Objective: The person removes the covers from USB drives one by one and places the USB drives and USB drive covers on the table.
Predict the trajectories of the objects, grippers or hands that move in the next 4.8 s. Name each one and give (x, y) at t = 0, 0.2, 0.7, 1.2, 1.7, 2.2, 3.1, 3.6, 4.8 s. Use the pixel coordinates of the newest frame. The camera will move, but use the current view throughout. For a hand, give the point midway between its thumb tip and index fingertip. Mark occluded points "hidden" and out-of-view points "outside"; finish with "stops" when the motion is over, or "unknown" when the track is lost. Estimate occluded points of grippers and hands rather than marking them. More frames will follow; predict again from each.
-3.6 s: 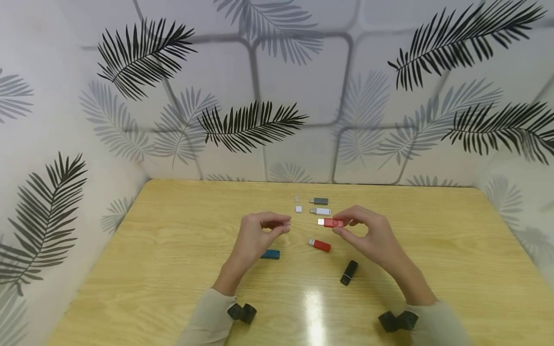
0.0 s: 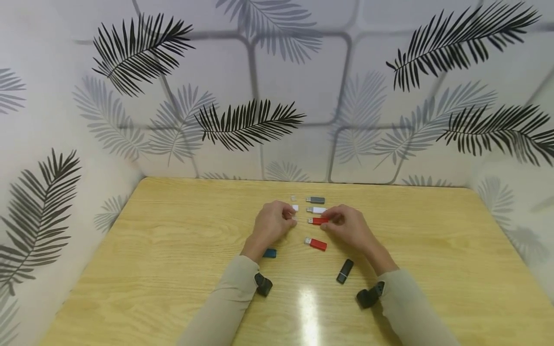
red USB drive: (317, 244) (317, 244) (317, 244) (317, 244) (317, 244) (317, 244) (318, 245) (318, 240) (321, 234)
left hand: (296, 214) (295, 215) (294, 218) (295, 220) (296, 224) (300, 230) (309, 236) (311, 234) (312, 232)
right hand: (320, 218) (322, 217) (325, 218) (326, 222) (326, 227) (321, 236) (320, 242) (321, 238) (321, 232)

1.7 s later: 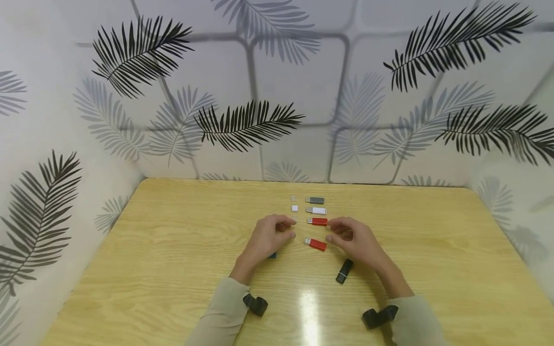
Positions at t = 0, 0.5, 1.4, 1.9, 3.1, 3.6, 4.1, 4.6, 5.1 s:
red USB drive: (317, 244) (317, 244) (317, 245) (318, 240) (320, 234) (320, 235) (334, 227) (333, 225) (330, 225)
clear USB cap: (307, 241) (307, 241) (308, 243) (308, 239) (309, 234) (309, 234) (290, 224) stops
left hand: (295, 224) (299, 230) (309, 237) (310, 235) (311, 232) (309, 233) (294, 221) stops
right hand: (325, 227) (320, 236) (320, 242) (320, 238) (319, 232) (319, 233) (334, 226) (331, 224) (329, 224)

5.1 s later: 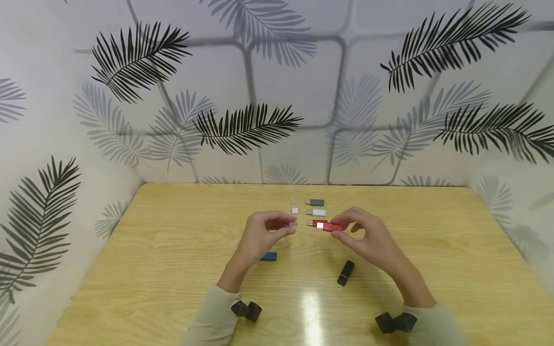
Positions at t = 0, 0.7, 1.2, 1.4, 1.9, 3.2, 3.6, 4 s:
red USB drive: (330, 227) (327, 228) (323, 229) (324, 229) (322, 230) stops

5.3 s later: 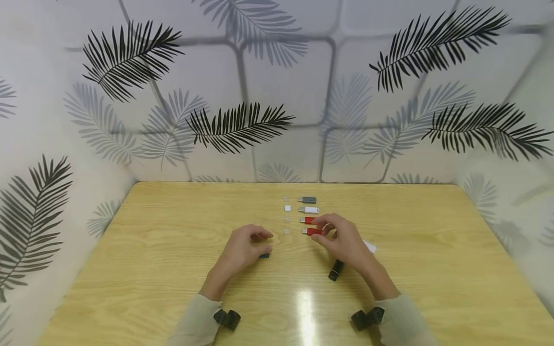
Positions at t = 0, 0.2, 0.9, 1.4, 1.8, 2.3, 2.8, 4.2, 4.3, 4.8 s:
blue USB drive: (264, 255) (264, 255) (263, 254) (271, 248) (275, 248) (277, 251) (283, 250) (303, 244) stops
blue USB cap: hidden (250, 249) (252, 254) (260, 248) (263, 248) (266, 250) (272, 248) (291, 243) stops
left hand: (274, 237) (268, 243) (267, 248) (273, 243) (276, 244) (278, 245) (279, 244) (296, 239) stops
right hand: (311, 226) (310, 227) (300, 234) (290, 239) (286, 243) (286, 247) (291, 246) (305, 240) stops

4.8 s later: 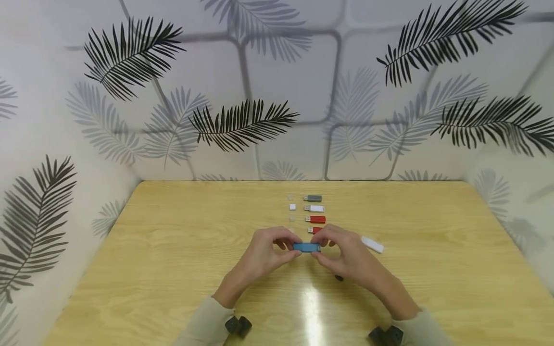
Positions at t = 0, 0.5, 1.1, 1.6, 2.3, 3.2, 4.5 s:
blue USB drive: (309, 248) (310, 247) (309, 248) (325, 238) (329, 233) (325, 237) (322, 243)
blue USB cap: (298, 247) (298, 247) (297, 247) (276, 233) (282, 233) (289, 237) (289, 242)
left hand: (301, 243) (302, 243) (300, 243) (284, 231) (286, 230) (292, 233) (292, 238)
right hand: (310, 244) (311, 244) (311, 244) (326, 236) (332, 232) (327, 235) (323, 240)

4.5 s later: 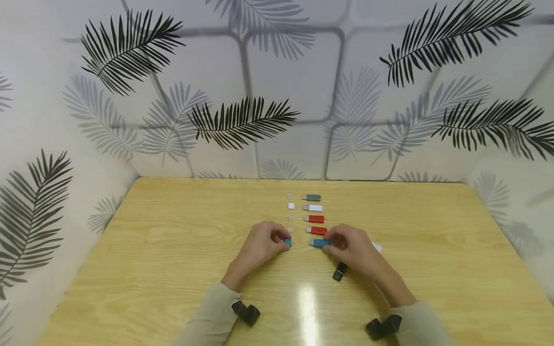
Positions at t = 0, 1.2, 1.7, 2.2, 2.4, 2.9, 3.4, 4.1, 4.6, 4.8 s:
white capped USB drive: (377, 247) (377, 247) (377, 247) (377, 247) (377, 247) (369, 247) (369, 247) (353, 249) (340, 252) (337, 254)
left hand: (291, 237) (290, 236) (289, 234) (294, 228) (296, 227) (303, 228) (313, 232) (324, 239) (328, 243) (328, 244)
right hand: (321, 240) (325, 237) (335, 236) (349, 235) (354, 234) (362, 240) (363, 241) (350, 243) (339, 247) (336, 248)

